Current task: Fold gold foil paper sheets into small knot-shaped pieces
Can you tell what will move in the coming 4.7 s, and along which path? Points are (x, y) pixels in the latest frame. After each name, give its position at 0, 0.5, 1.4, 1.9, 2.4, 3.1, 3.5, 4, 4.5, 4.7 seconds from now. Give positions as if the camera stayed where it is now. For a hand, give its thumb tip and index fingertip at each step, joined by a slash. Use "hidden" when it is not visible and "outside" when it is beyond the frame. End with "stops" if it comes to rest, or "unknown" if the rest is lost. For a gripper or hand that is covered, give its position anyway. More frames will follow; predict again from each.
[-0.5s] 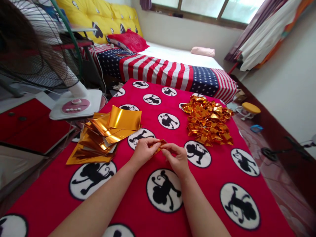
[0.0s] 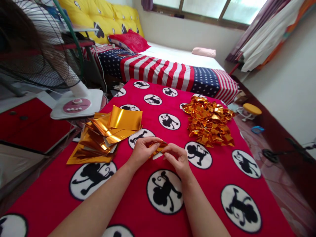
folded gold foil piece: (159, 149) (158, 156) (160, 156) (159, 150) (163, 146) (166, 141) (165, 143) (166, 142) (163, 146) (162, 147)
left hand: (162, 144)/(163, 142) (157, 144)/(162, 147) (164, 148)/(164, 148) (160, 142)/(159, 141) (163, 145)/(165, 145) (161, 143)/(159, 138) (160, 144)/(158, 142) (160, 144)/(160, 143) stops
right hand: (166, 153)/(162, 153) (166, 152)/(162, 152) (166, 147)/(165, 151) (166, 147)/(167, 146) (165, 146)/(167, 146) (173, 143)/(174, 145) (173, 145)/(174, 145) (172, 144)/(173, 145) (169, 145)/(168, 147) (169, 145)/(168, 148)

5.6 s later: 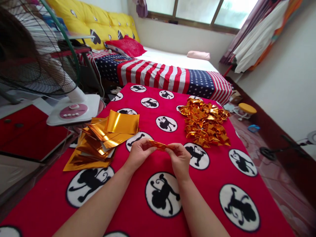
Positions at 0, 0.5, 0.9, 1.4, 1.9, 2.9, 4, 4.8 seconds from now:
left hand: (158, 148)/(156, 144) (155, 146)/(156, 144) (155, 147)/(156, 144) (154, 148)/(157, 149) (156, 149)/(158, 153) (153, 147)/(157, 147) (155, 145)/(153, 149) (156, 142)/(153, 150)
right hand: (167, 148)/(169, 146) (168, 148)/(170, 148) (168, 149)/(169, 146) (168, 149)/(167, 151) (167, 150)/(164, 151) (169, 149)/(166, 145) (169, 147)/(168, 153) (169, 145)/(168, 154)

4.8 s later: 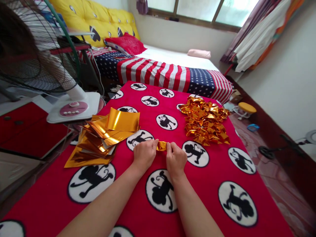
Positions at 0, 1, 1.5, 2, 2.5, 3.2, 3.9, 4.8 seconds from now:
folded gold foil piece: (161, 146) (161, 147) (161, 145) (161, 146) (161, 147) (164, 142) (164, 143) (187, 111)
left hand: (157, 140)/(154, 147) (157, 140)/(154, 147) (156, 139)/(153, 147) (156, 140)/(154, 147) (156, 140)/(155, 148) (156, 140)/(153, 145) (156, 139)/(154, 147) (181, 109)/(176, 112)
right hand: (169, 143)/(168, 151) (169, 144)/(168, 152) (169, 143)/(168, 152) (169, 144)/(167, 153) (169, 145)/(168, 155) (172, 143)/(170, 142) (171, 142)/(169, 144) (174, 141)/(170, 142)

